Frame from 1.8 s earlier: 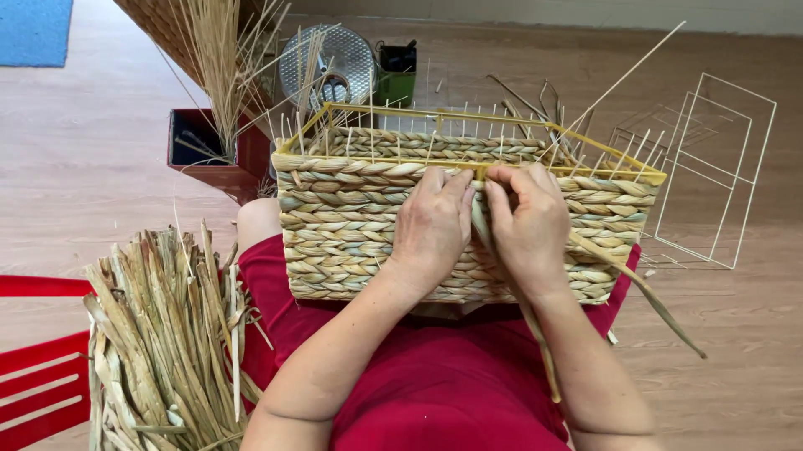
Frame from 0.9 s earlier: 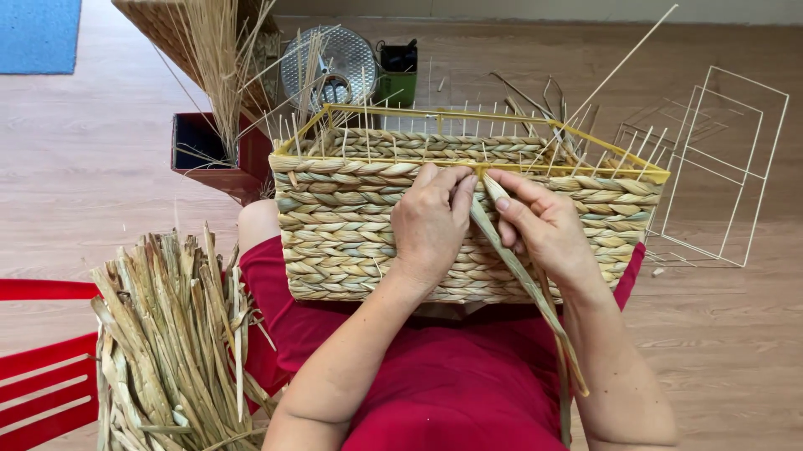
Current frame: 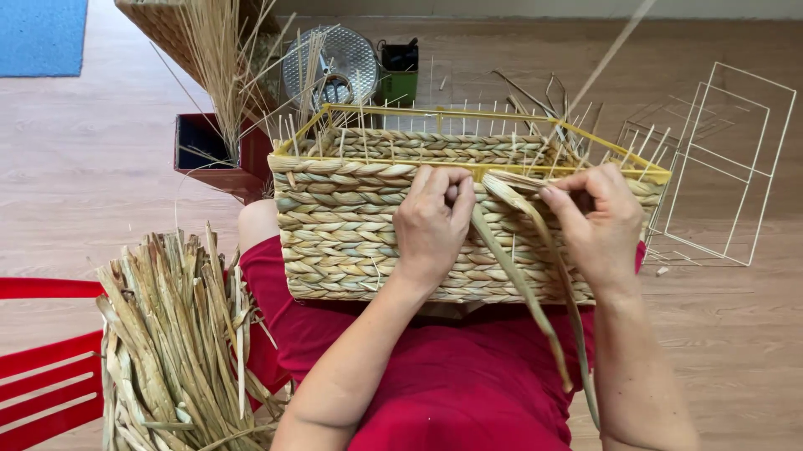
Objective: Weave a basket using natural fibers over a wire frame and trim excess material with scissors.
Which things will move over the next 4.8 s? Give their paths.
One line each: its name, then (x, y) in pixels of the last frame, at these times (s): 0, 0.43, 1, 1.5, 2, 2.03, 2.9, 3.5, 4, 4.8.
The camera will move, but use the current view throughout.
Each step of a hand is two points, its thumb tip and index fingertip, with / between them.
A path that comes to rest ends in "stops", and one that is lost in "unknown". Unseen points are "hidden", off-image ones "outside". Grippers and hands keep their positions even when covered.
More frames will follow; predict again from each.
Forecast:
short pale green fiber strand: (521, 288) (508, 262) (558, 167) (618, 195) (569, 195) (559, 194) (658, 219) (536, 205) (558, 212) (636, 158)
long tan-green fiber strand: (563, 278) (563, 278) (578, 316) (574, 308) (572, 303) (580, 322) (679, 309) (711, 252) (561, 200) (723, 346)
left hand: (466, 179)/(461, 178) (438, 207)/(460, 173) (491, 189)/(487, 176) (498, 185)/(499, 178) (507, 187)/(515, 173) (507, 187)/(515, 173) (507, 194)/(516, 179) (528, 184)/(528, 178) (525, 178)/(531, 166) (531, 194)/(526, 184)
right hand: (543, 191)/(557, 190) (540, 242)/(545, 231) (529, 196)/(525, 178) (526, 210)/(535, 186) (551, 232)/(594, 195) (532, 243)/(578, 192) (541, 190)/(533, 168) (549, 210)/(559, 181) (582, 205)/(591, 197) (582, 208)/(587, 201)

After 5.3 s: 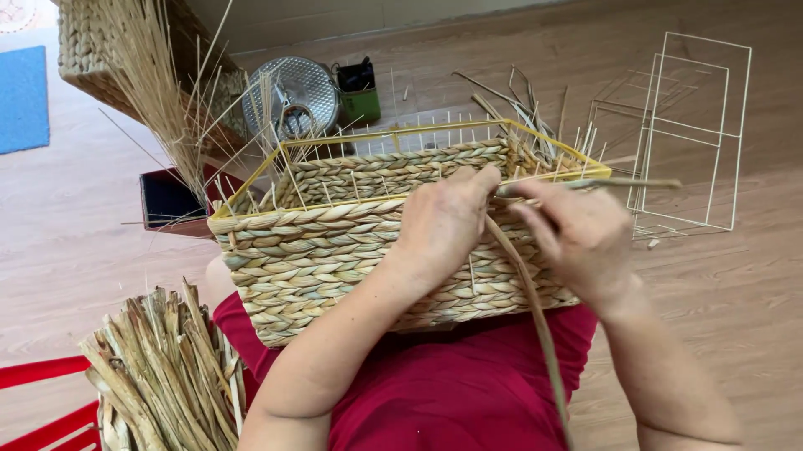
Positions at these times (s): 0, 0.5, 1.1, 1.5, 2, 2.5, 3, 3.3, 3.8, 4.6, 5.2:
short pale green fiber strand: (583, 183) (542, 192) (565, 178) (532, 190) (513, 208) (580, 235) (583, 218) (585, 221) (572, 208) (557, 191) (555, 196)
long tan-green fiber strand: (537, 313) (546, 308) (616, 363) (697, 199) (669, 180) (769, 144) (722, 215) (722, 245) (717, 237) (596, 265) (611, 255)
left hand: (484, 191)/(488, 183) (484, 191)/(486, 177) (485, 181)/(488, 170) (499, 192)/(492, 182) (502, 189)/(505, 180) (521, 197)/(533, 181) (520, 196)/(527, 175) (513, 192)/(514, 185) (524, 199)/(529, 177) (515, 181)/(522, 172) (508, 192)/(501, 192)
right hand: (513, 208)/(518, 194) (567, 198)/(593, 187) (509, 213)/(510, 193) (548, 199)/(548, 187) (514, 214)/(518, 210) (579, 178)/(595, 175) (578, 184)/(590, 176) (585, 206)/(601, 209) (586, 205)/(585, 186) (574, 186)/(593, 173) (589, 194)/(596, 187)

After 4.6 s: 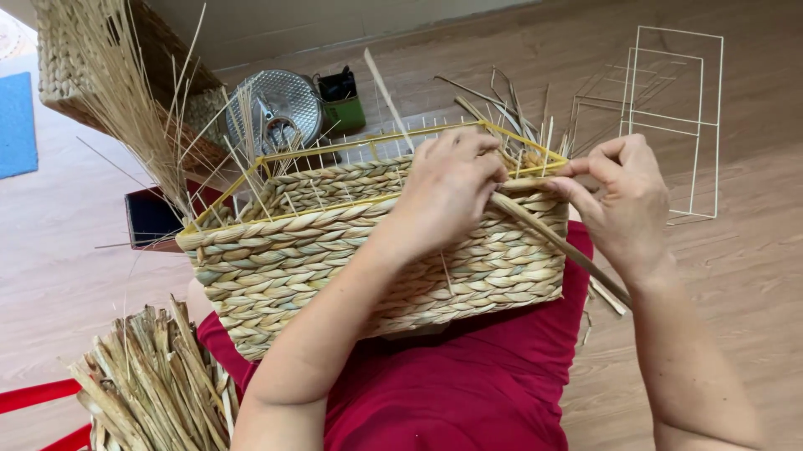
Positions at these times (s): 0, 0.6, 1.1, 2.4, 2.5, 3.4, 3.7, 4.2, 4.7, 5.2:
woven basket with yellow wire frame: (379, 241) (379, 239) (391, 234) (409, 242) (409, 240) (407, 246) (392, 235) (385, 244) (384, 245) (378, 244)
short pale green fiber strand: (529, 185) (529, 190) (538, 184) (531, 218) (532, 216) (550, 202) (557, 197) (557, 201) (526, 210) (531, 210)
long tan-green fiber strand: (577, 257) (593, 246) (561, 251) (561, 251) (561, 251) (561, 251) (561, 251) (568, 274) (563, 282) (591, 319)
yellowish fiber strand: hidden hidden hidden (167, 355) (164, 348) (219, 287) (456, 317) (730, 365) (674, 265) (667, 248)
left hand: (490, 178)/(496, 167) (486, 188)/(480, 188) (485, 192)/(490, 162) (182, 353)/(178, 355) (175, 352)/(168, 352) (221, 303)/(233, 301) (440, 324)/(448, 314) (506, 223)/(512, 195) (499, 233)/(504, 219) (502, 223)/(504, 210)
right hand: (551, 178)/(568, 164) (567, 185)/(574, 178) (582, 184)/(592, 179) (587, 226)/(556, 205) (589, 227)/(557, 205) (579, 238)/(584, 211) (487, 312)/(474, 298) (671, 242)/(675, 234) (543, 213)/(540, 199) (511, 215)/(529, 201)

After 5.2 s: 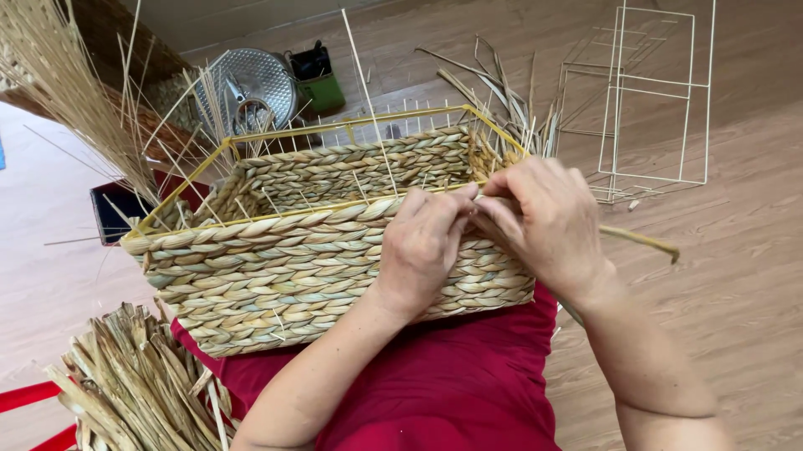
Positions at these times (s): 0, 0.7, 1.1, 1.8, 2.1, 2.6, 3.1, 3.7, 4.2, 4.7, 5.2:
short pale green fiber strand: (499, 202) (505, 203) (515, 209) (531, 218) (516, 223) (526, 162) (533, 169) hidden hidden hidden hidden
long tan-green fiber strand: (568, 308) (647, 139) (648, 157) (581, 193) (604, 198) (619, 199) (667, 292) (550, 304) (559, 304) (658, 227) (643, 252)
yellowish fiber strand: (634, 237) (531, 193) (531, 214) (531, 247) (507, 226) (668, 162) (635, 193) (560, 200) (543, 197) (552, 187) (559, 211)
left hand: (470, 217)/(470, 204) (488, 201)/(479, 194) (487, 192)/(483, 186) (485, 190)/(488, 160) (497, 193)/(496, 180) (509, 190)/(500, 185) (512, 194)/(516, 170) (520, 206)/(534, 188) (510, 203)/(508, 170) (534, 215)/(533, 189) (522, 210)/(529, 199)
right hand: (479, 208)/(496, 193) (523, 215)/(526, 196) (502, 214)/(500, 202) (548, 201)/(567, 184) (525, 249)/(544, 223) (550, 214)/(561, 200) (524, 184)/(529, 169) (538, 214)/(560, 180) (552, 207)/(572, 198) (587, 216)/(595, 199) (551, 201)/(556, 194)

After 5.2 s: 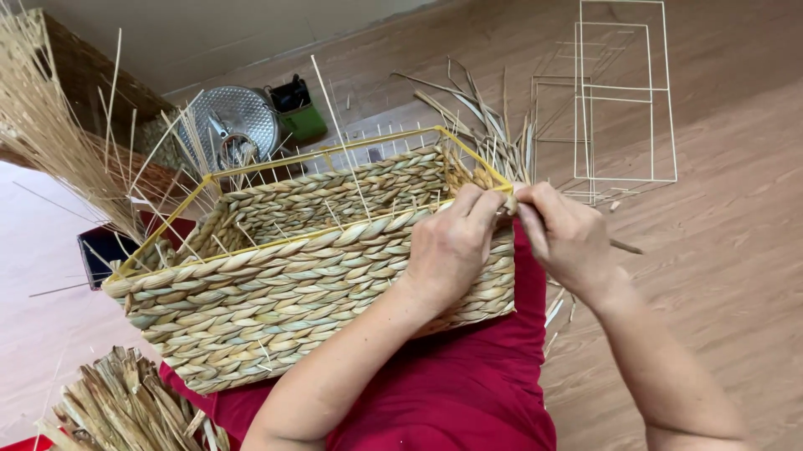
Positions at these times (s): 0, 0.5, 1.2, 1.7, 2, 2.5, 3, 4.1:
woven basket with yellow wire frame: (324, 263) (326, 258) (323, 259) (321, 258) (322, 259) (322, 257) (314, 264) (349, 229)
long tan-green fiber strand: (617, 244) (605, 274) (570, 286) (589, 254) (579, 273) (574, 222) (496, 209) hidden
yellowish fiber strand: (527, 212) (536, 234) (517, 230) (519, 224) (518, 234) (517, 237) (515, 240) (522, 223)
left hand: (494, 213)/(499, 202) (487, 232)/(496, 216) (484, 239)/(497, 219) (486, 231)/(489, 213) (485, 244)/(487, 224) (495, 251)/(486, 226) (497, 238)/(479, 220) (464, 205)/(464, 187)
right hand: (523, 202)/(526, 195) (646, 207)/(644, 181) (523, 221)/(523, 202) (518, 182)/(506, 175) (517, 190)/(504, 184) (513, 178)/(516, 180) (517, 170)/(522, 172) (556, 223)/(552, 220)

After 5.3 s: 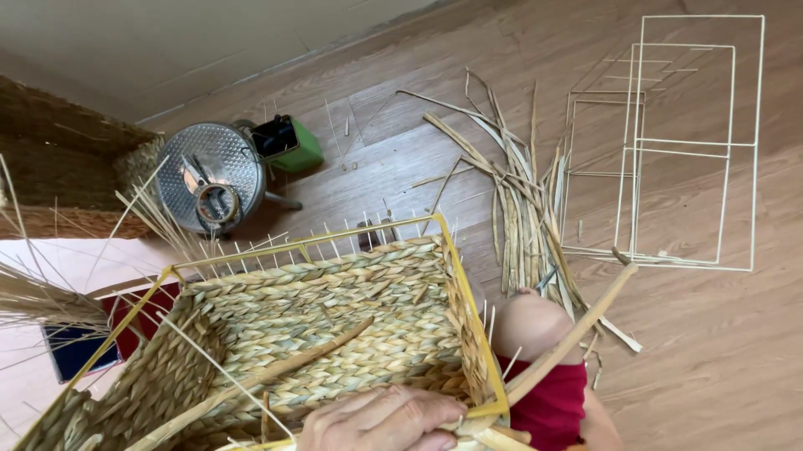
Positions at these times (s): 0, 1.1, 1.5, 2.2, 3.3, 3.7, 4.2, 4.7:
woven basket with yellow wire frame: (289, 370) outside outside outside outside outside outside outside
yellowish fiber strand: (499, 438) outside stops
metal scissors: hidden outside outside (593, 445) (554, 444) outside (554, 437) (532, 418)
left hand: (454, 437)/(449, 412) outside outside (480, 447)/(478, 426) outside outside outside outside
right hand: (482, 288)/(452, 285) outside outside/(556, 416) outside/(553, 400) outside/(515, 403) outside/(501, 400) outside/(515, 394) outside/(511, 373)

